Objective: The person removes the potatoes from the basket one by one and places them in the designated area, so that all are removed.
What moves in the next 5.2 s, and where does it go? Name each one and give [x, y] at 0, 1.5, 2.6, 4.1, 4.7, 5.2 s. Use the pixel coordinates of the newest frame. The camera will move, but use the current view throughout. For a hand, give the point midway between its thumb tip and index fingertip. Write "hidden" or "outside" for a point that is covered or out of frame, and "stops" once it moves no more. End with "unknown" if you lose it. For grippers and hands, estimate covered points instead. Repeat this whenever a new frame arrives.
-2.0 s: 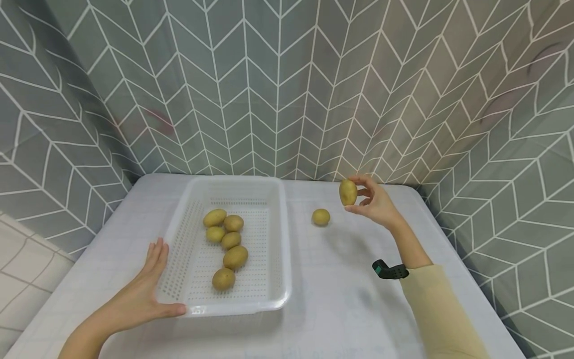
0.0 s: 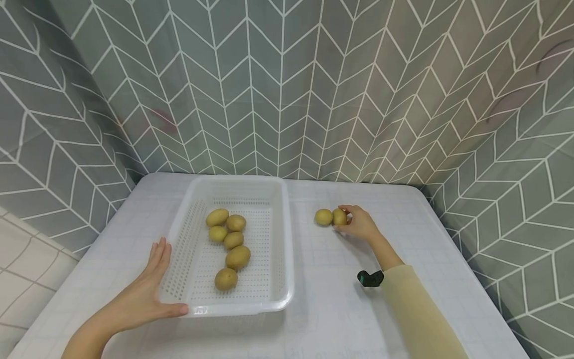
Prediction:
right hand: [337, 219] [323, 195] [283, 193] [223, 198] [204, 199] [202, 201]

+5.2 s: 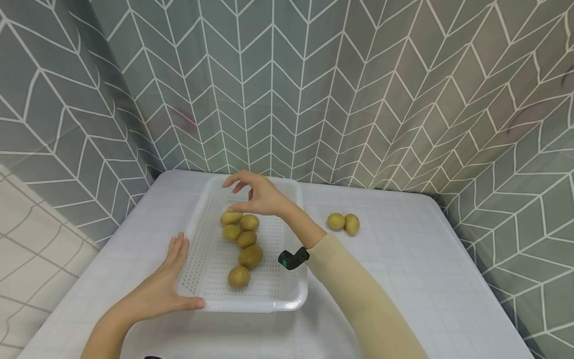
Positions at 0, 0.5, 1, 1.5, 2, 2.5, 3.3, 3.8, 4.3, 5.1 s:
round yellow potato: [231, 231] [231, 231] [231, 231] [229, 236] [226, 231] [222, 218] [227, 198] [238, 192] [259, 186] [297, 185]
right hand: [222, 199] [220, 216] [222, 230] [222, 240] [220, 235] [215, 222] [222, 201] [232, 194] [254, 189] [293, 187]

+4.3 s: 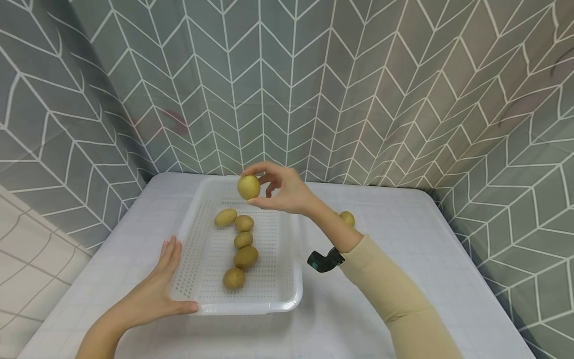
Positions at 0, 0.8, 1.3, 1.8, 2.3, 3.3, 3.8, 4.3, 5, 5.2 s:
round yellow potato: [248, 186] [288, 185] [306, 186] [323, 188] [338, 191] [358, 201] [362, 204] [358, 221] [354, 233] [354, 233]
right hand: [244, 190] [284, 186] [302, 187] [320, 190] [335, 194] [356, 202] [360, 207] [357, 223] [351, 237] [351, 237]

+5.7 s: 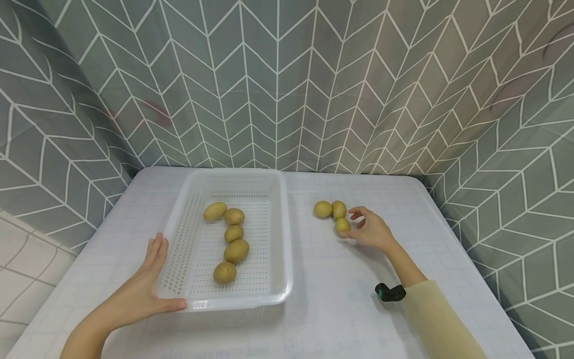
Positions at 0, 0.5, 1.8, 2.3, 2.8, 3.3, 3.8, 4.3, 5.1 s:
right hand: [345, 224] [347, 216] [315, 191] [296, 187] [271, 187] [243, 189] [217, 194] [201, 195] [195, 200]

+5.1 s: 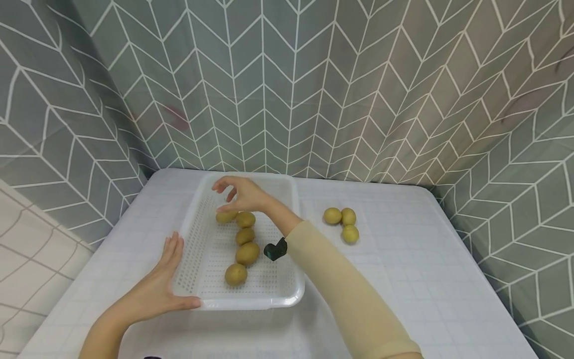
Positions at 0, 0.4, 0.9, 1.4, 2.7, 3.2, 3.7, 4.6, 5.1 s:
long yellow potato: [226, 215] [226, 215] [226, 215] [227, 213] [219, 202] [226, 191] [242, 183] [288, 172] [309, 171]
right hand: [212, 201] [216, 204] [222, 210] [224, 215] [217, 207] [225, 195] [241, 187] [286, 174] [308, 173]

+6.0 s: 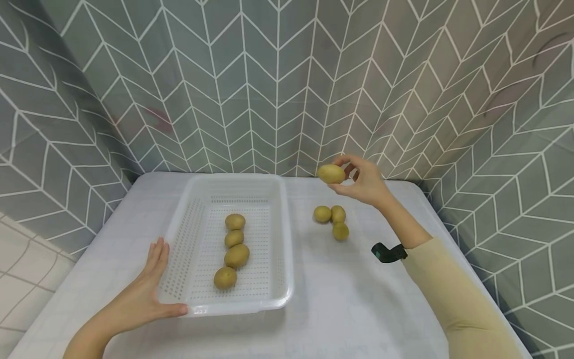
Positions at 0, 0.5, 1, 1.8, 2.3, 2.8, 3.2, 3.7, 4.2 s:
long yellow potato: [331, 174] [347, 177] [362, 175] [374, 185] [365, 202] [360, 220] [355, 224] [356, 228] [356, 228]
right hand: [332, 177] [348, 178] [364, 177] [377, 187] [367, 204] [361, 223] [357, 227] [356, 230] [354, 222]

